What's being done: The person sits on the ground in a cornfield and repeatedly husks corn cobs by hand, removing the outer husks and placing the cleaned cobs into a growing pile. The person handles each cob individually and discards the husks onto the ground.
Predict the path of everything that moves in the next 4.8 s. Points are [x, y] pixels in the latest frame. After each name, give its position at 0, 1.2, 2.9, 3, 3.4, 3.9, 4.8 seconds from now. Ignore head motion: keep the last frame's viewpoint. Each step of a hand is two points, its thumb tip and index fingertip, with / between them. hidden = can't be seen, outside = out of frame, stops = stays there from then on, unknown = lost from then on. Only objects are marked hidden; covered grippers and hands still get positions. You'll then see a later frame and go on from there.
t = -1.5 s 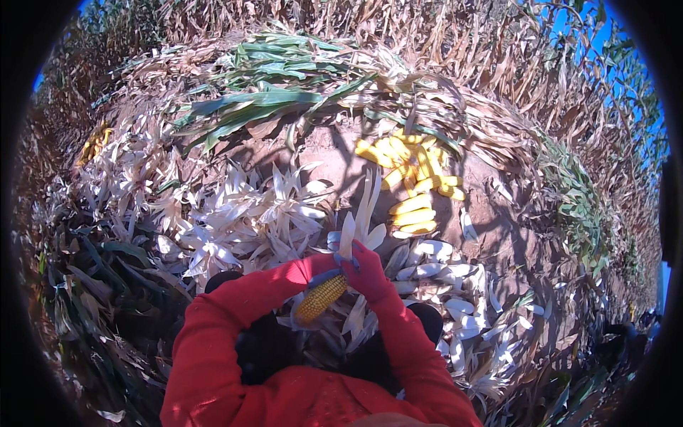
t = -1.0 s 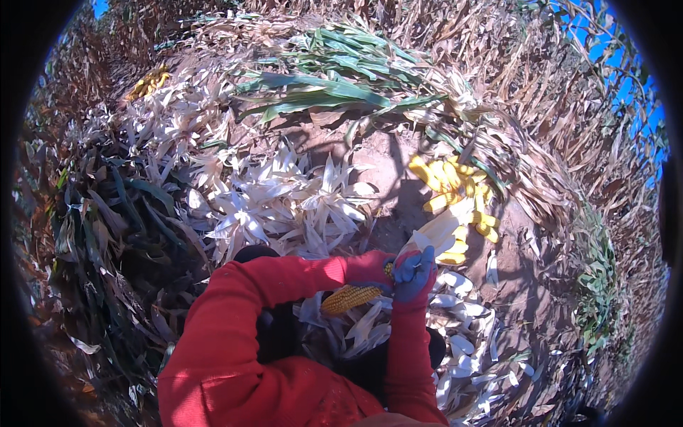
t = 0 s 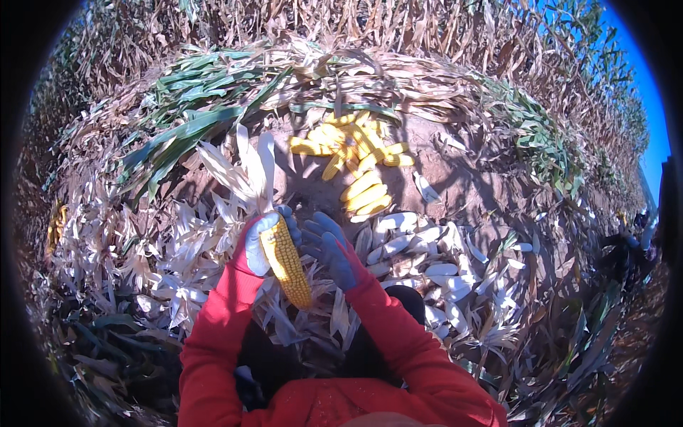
yellow corn cob: [285, 262] [281, 265] [293, 252] [292, 253] [302, 233] [305, 270] [287, 256]
pale dry corn husk: [245, 171] [226, 181] [289, 164] [288, 165] [335, 191] [368, 210] [263, 158]
left hand: [274, 216]/[288, 214] [225, 188]/[246, 193] [302, 227]/[295, 217] [302, 229]/[292, 215] [311, 243]/[290, 212] [324, 267]/[316, 238] [268, 209]/[283, 211]
right hand: [328, 233]/[317, 217] [282, 288]/[277, 278] [297, 272]/[294, 255] [300, 265]/[299, 248] [334, 222]/[358, 196] [345, 219]/[334, 241] [291, 256]/[277, 260]

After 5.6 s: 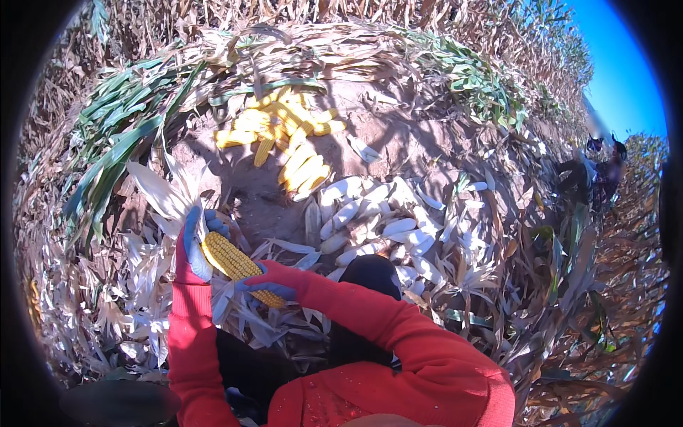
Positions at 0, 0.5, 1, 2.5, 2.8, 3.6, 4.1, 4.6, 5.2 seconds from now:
yellow corn cob: [241, 269] [244, 273] [247, 259] [288, 298] [286, 308] [277, 308] [294, 303] [300, 300] [305, 303]
pale dry corn husk: [171, 194] [178, 178] [185, 180] [234, 205] [242, 214] [265, 235] [307, 249] [309, 245] [316, 259]
left hand: [193, 210]/[210, 215] [209, 224]/[222, 227] [217, 221]/[227, 222] [274, 262]/[280, 255] [278, 276]/[271, 265] [291, 297]/[266, 282] [310, 305]/[281, 285] [319, 295]/[289, 277] [322, 305]/[295, 284]
right hand: [241, 285]/[235, 281] [251, 271]/[234, 292] [242, 280]/[240, 260] [297, 315]/[283, 318] [300, 318]/[289, 325] [316, 270]/[310, 261] [316, 263]/[319, 267] [331, 296]/[329, 287] [333, 273]/[336, 244]

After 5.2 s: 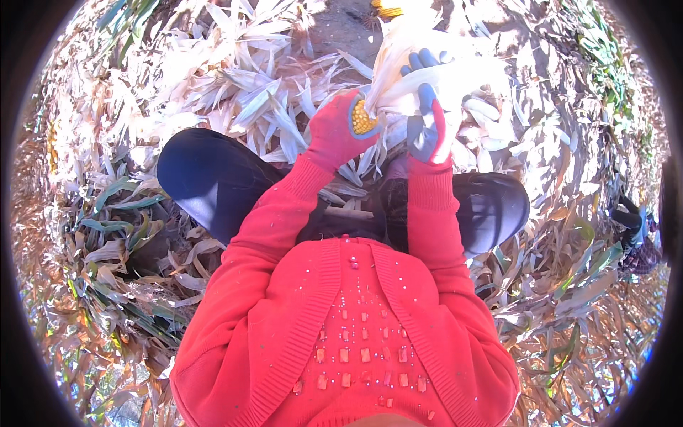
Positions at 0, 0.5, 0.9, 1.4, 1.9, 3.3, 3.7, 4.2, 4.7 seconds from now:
yellow corn cob: [361, 120] [362, 162] [322, 121] [305, 128] [326, 124] [342, 129] [344, 161] [353, 170] [268, 117]
pale dry corn husk: [403, 69] [377, 84] [298, 36] [284, 30] [306, 34] [394, 86] [403, 106] [390, 104] [170, 52]
left hand: [379, 131]/[360, 92] [380, 132]/[372, 105] [329, 92]/[310, 77] [299, 97]/[305, 71] [329, 95]/[315, 89] [365, 127]/[346, 90] [373, 143]/[369, 111] [350, 143]/[375, 115] [224, 85]/[245, 65]
right hand: [423, 89]/[439, 61] [430, 82]/[413, 106] [455, 102]/[435, 110] [339, 125]/[323, 125] [324, 159]/[331, 135] [374, 122]/[376, 95] [362, 109]/[349, 116] [431, 108]/[426, 137] [322, 140]/[329, 131]

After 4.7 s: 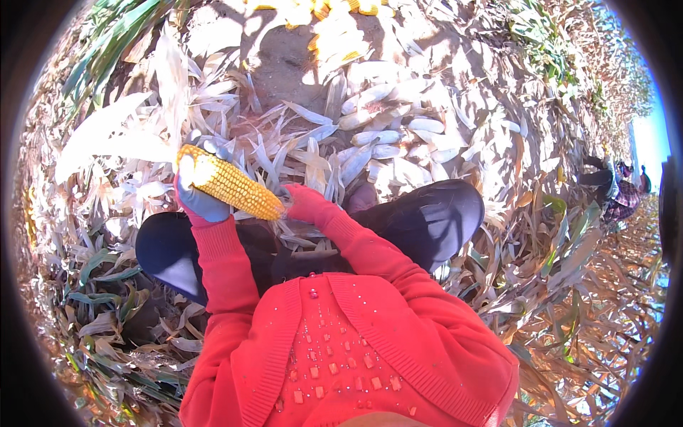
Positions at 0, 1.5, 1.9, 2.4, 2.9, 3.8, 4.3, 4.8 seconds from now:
yellow corn cob: [229, 184] [295, 205] [292, 211] [288, 212] [285, 199] [299, 219] [316, 211] [309, 231]
pale dry corn husk: [133, 133] [230, 131] [235, 131] [219, 142] [221, 139] [316, 125] [341, 138] [321, 108]
left hand: [186, 160]/[201, 137] [228, 147]/[251, 125] [235, 147]/[257, 142] [221, 147]/[241, 144] [235, 142]/[255, 129] [309, 198]/[315, 174] [332, 205]/[316, 172] [318, 220]/[332, 199]
right hand: [281, 193]/[286, 182] [302, 227]/[293, 215] [298, 231]/[287, 224] [297, 226]/[283, 217] [292, 237]/[288, 207] [313, 132]/[284, 142] [353, 116]/[346, 131] [305, 142]/[291, 154]

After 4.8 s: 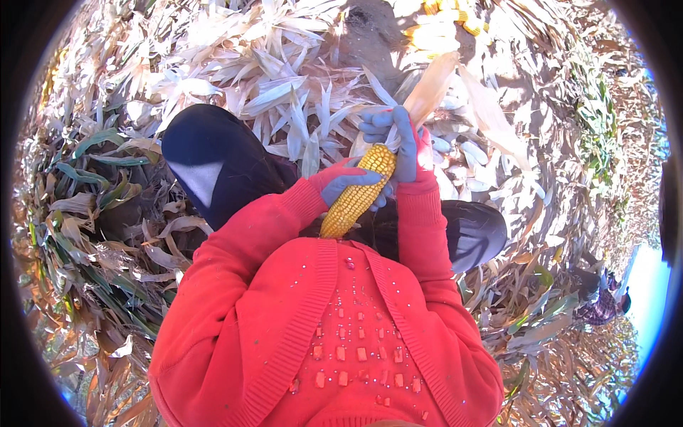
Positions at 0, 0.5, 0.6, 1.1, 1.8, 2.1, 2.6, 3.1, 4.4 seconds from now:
yellow corn cob: [357, 192] [355, 186] [364, 187] [366, 190] [335, 165] [355, 179] [351, 180] [346, 188] [346, 130]
pale dry corn husk: [429, 91] [402, 106] [432, 97] [427, 96] [404, 82] [404, 92] [438, 129] [295, 118] [361, 21]
left hand: [375, 186]/[390, 174] [379, 190]/[383, 169] [379, 191]/[391, 174] [383, 190]/[389, 180] [344, 151]/[361, 144] [369, 172]/[372, 159] [364, 165]/[368, 155] [349, 185]/[371, 169] [356, 134]/[381, 123]
right hand: [402, 111]/[378, 115] [427, 110]/[412, 140] [455, 105]/[442, 138] [444, 104]/[439, 110] [371, 104]/[369, 82] [380, 106]/[366, 99] [407, 113]/[389, 107] [426, 110]/[419, 139] [435, 28]/[421, 64]

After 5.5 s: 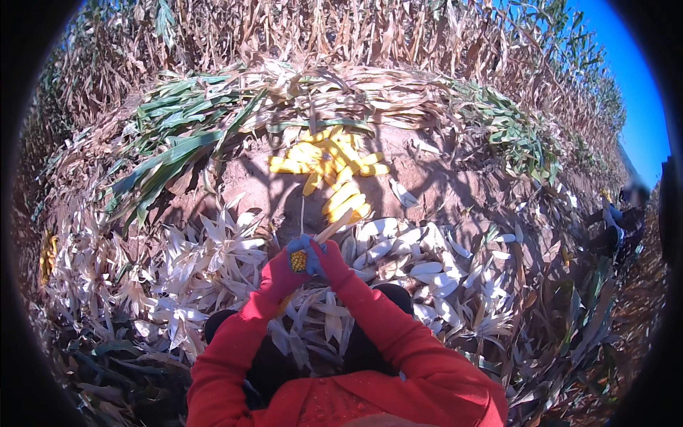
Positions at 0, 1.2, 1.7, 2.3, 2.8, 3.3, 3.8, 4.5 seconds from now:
yellow corn cob: [293, 272] [326, 328] [256, 276] [280, 280] [277, 290] [279, 277] [365, 365] [365, 281]
pale dry corn husk: [333, 227] [316, 247] [332, 224] hidden hidden hidden hidden hidden
left hand: [317, 274]/[305, 243] [333, 337]/[342, 307] [233, 236]/[248, 233] [242, 228]/[263, 235] [215, 231]/[222, 251] [226, 231]/[237, 248] [272, 343]/[274, 347] [245, 268]/[244, 254]
right hand: [308, 239]/[299, 246] [320, 261]/[329, 292] [320, 239]/[309, 247] [295, 305]/[283, 284] [300, 311]/[279, 303] [287, 288]/[294, 264] [391, 367]/[386, 349] [363, 279]/[360, 286]

